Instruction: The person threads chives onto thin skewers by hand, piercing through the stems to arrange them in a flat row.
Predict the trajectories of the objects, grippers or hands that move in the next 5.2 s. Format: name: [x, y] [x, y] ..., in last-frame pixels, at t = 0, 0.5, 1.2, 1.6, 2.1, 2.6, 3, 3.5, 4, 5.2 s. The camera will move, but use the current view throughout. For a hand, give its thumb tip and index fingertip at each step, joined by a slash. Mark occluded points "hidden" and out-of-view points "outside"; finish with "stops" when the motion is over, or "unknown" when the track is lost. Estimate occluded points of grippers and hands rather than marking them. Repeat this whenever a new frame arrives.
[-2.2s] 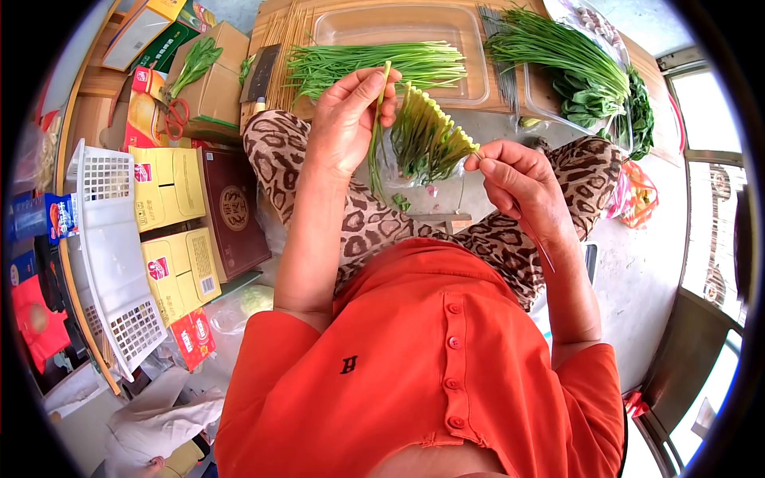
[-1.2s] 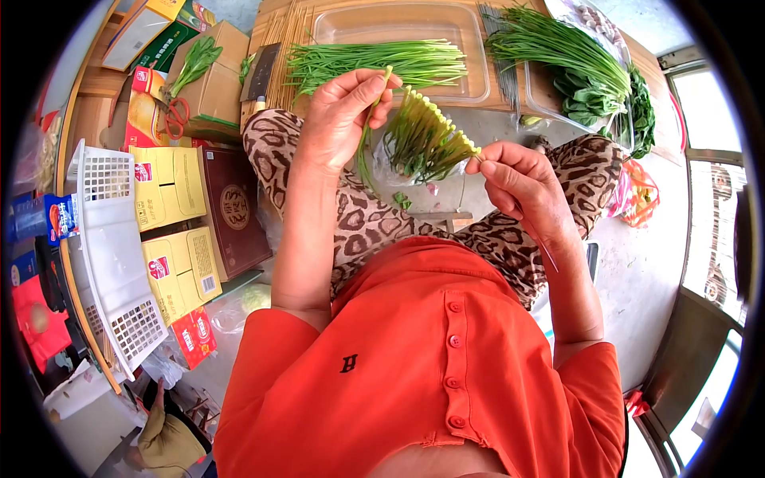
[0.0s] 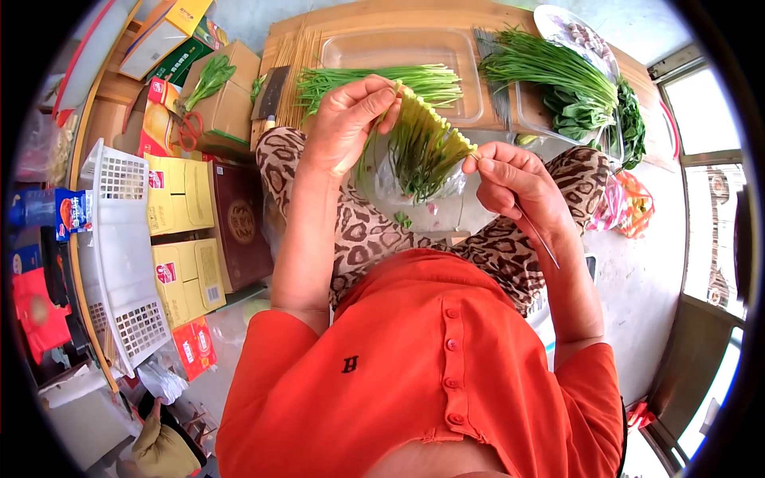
skewer full of chives: [426, 141] [445, 102] [483, 55] [522, 5] [550, 67] stops
left hand: [385, 93]/[400, 91] [428, 50]/[440, 44] [399, 69]/[405, 64] [382, 112]/[387, 111] [409, 118]/[413, 117] [411, 124]/[414, 124] [413, 126]/[416, 125] [423, 82]/[438, 89] [638, 1]/[644, 34] [557, 193]/[557, 187]
right hand: [489, 159]/[470, 169] [553, 122]/[532, 134] [576, 84]/[564, 79] [600, 36]/[589, 30] [605, 99]/[603, 103] [608, 97]/[612, 101] [589, 68]/[585, 65] [524, 64]/[522, 61] [524, 70]/[523, 68] [556, 89]/[552, 89]

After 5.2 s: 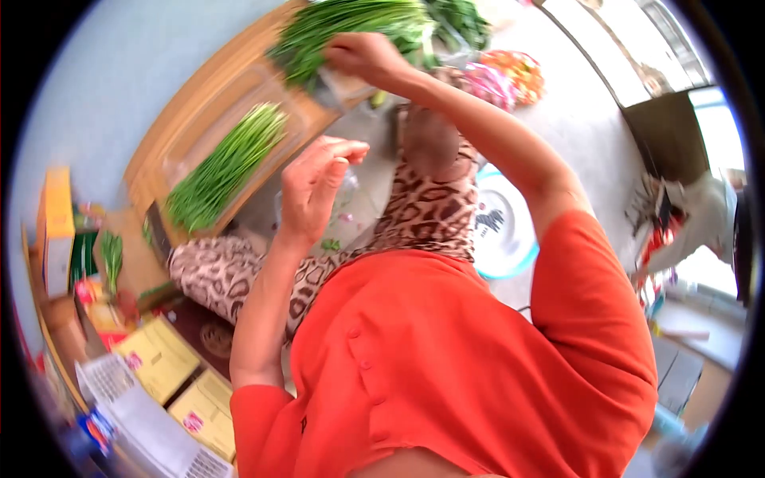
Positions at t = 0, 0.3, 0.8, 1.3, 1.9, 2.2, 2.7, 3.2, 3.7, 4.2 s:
thin metal skewer: hidden hidden hidden [331, 96] [325, 194] [295, 171] [321, 128] [319, 133] [322, 118] [320, 131]
small bunch of chives: hidden hidden hidden hidden hidden hidden hidden hidden [259, 140] [159, 121]
left hand: [352, 163]/[362, 149] [293, 190]/[297, 188] [316, 203]/[314, 199] [319, 204]/[318, 198] [305, 177]/[315, 170] [310, 188]/[319, 188] [264, 142]/[263, 141] [270, 148]/[263, 134] [265, 143]/[263, 135] [146, 98]/[147, 87]
right hand: [330, 53]/[330, 56] [333, 116]/[337, 122] [345, 114]/[351, 120] [345, 110]/[353, 112] [330, 206]/[339, 213] [322, 182]/[323, 185] [313, 115]/[305, 127] [312, 125]/[306, 138] [318, 129]/[312, 140] [308, 126]/[300, 131]

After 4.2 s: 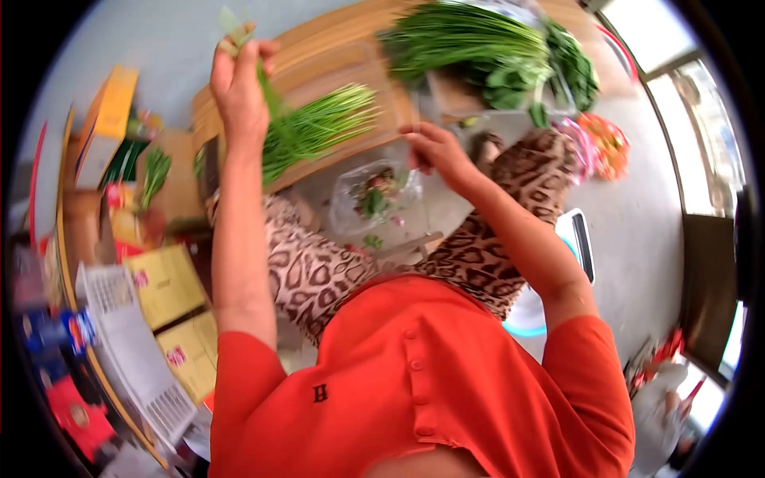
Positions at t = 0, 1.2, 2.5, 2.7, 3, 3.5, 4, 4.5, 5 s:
thin metal skewer: [420, 143] [388, 166] [354, 201] [354, 201] [353, 202] [354, 204] [355, 205] [353, 206] [358, 198]
small bunch of chives: [258, 69] [291, 205] [311, 219] [310, 220] [310, 221] [311, 224] [305, 226] [302, 226] [299, 212]
left hand: [251, 39]/[255, 27] [276, 169]/[278, 167] [297, 175]/[308, 169] [294, 177]/[307, 169] [296, 178]/[308, 171] [296, 179]/[308, 173] [301, 184]/[311, 177] [302, 189]/[313, 184] [286, 172]/[296, 164]
right hand: [411, 134]/[399, 134] [385, 167]/[370, 170] [357, 209]/[336, 184] [356, 209]/[337, 184] [355, 209]/[336, 186] [355, 210]/[336, 187] [359, 210]/[338, 191] [355, 211]/[334, 197] [360, 201]/[340, 185]

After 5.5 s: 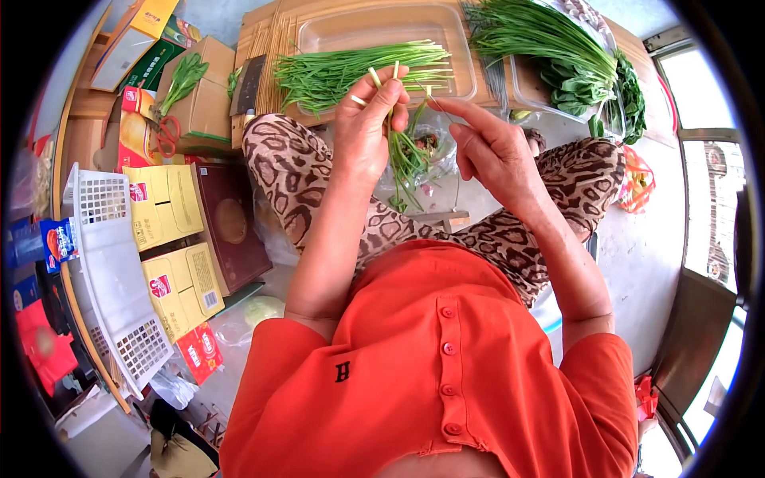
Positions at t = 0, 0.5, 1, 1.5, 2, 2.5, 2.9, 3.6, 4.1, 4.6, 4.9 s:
small bunch of chives: [394, 136] [399, 140] [397, 142] [396, 144] [394, 145] [390, 146] [377, 139] [384, 137] stops
left hand: [392, 82]/[404, 72] [400, 89]/[412, 81] [398, 90]/[409, 84] [397, 91]/[408, 85] [398, 93]/[407, 86] [409, 106]/[417, 102] [390, 84]/[396, 76] [386, 78]/[401, 76] [390, 83]/[405, 77] stops

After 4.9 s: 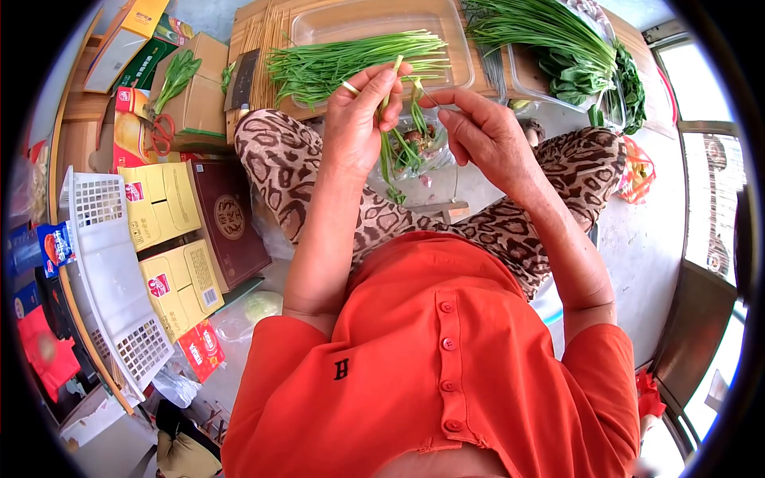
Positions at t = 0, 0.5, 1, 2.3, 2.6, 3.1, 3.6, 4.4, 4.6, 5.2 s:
thin metal skewer: [445, 116] [445, 119] [446, 120] [455, 117] [446, 117] [444, 120] [444, 120] [448, 125] [447, 126] [461, 127]
left hand: [388, 74]/[404, 68] [390, 78]/[401, 71] [407, 94]/[418, 89] [374, 65]/[396, 60] [395, 77]/[402, 68] [389, 78]/[400, 69] [389, 78]/[401, 73] [396, 87]/[406, 83] [400, 94]/[410, 92] [413, 99]/[425, 95]
right hand: [446, 118]/[430, 108] [449, 121]/[431, 112] [448, 119]/[432, 114] [457, 116]/[439, 115] [446, 117]/[432, 116] [444, 118]/[431, 118] [444, 121]/[431, 118] [450, 126]/[437, 122] [447, 124]/[434, 120] [463, 125]/[446, 131]

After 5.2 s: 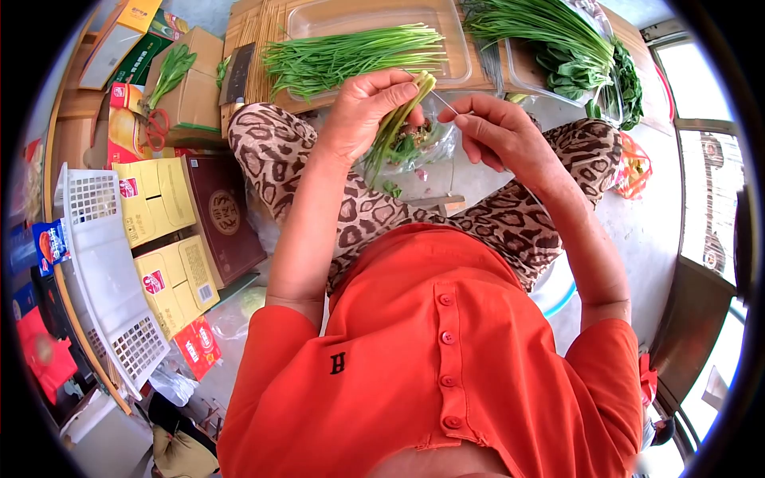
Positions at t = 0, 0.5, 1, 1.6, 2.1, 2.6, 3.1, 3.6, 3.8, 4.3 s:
thin metal skewer: [459, 117] [464, 117] [525, 95] [528, 90] [516, 89] [506, 94] [484, 94] [456, 108] stops
small bunch of chives: [392, 124] [414, 134] [506, 80] [508, 80] [497, 80] [482, 91] [454, 86] [428, 111] stops
small bunch of chives: hidden hidden hidden [379, 58] [369, 0] [330, 19] [382, 99] [383, 108] stops
left hand: [411, 89]/[423, 86] [440, 105]/[446, 105] [422, 65]/[421, 57] [419, 72]/[420, 62] outside outside [384, 37]/[388, 34] [382, 53]/[390, 48] [385, 58]/[390, 51] [382, 60]/[395, 54]
right hand: [461, 115]/[444, 122] [464, 110]/[452, 120] [535, 84]/[521, 84] [532, 82]/[517, 82] [519, 81]/[506, 83] [512, 86]/[499, 88] [492, 101]/[474, 109] [466, 117]/[454, 124] stops

